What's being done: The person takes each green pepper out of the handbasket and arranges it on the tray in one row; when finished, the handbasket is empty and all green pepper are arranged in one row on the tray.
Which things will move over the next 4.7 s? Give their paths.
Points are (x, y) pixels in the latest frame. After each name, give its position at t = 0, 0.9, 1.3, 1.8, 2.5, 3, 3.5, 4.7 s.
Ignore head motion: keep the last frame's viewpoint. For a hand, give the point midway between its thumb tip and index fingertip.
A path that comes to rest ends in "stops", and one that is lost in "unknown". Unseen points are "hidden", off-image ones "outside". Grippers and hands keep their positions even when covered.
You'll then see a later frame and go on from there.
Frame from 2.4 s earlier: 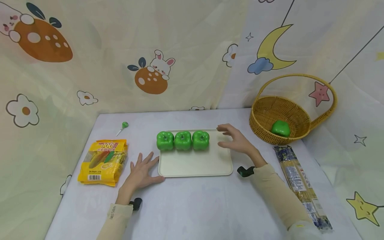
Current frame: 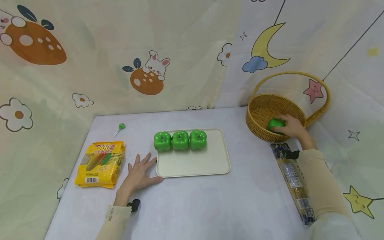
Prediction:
green bell pepper: (277, 126) (276, 125) (277, 119) (264, 117) (232, 136) (219, 143) (217, 143) hidden
right hand: (276, 123) (276, 120) (278, 113) (268, 113) (233, 132) (219, 137) (215, 137) unknown

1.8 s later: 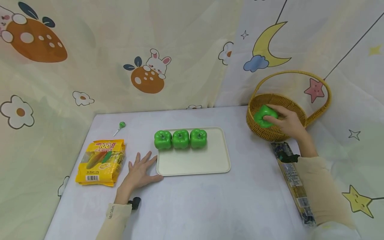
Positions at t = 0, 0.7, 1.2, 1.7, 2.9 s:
green bell pepper: (265, 117) (233, 134) (220, 142) (218, 142) hidden
right hand: (269, 112) (234, 131) (220, 136) (216, 137) unknown

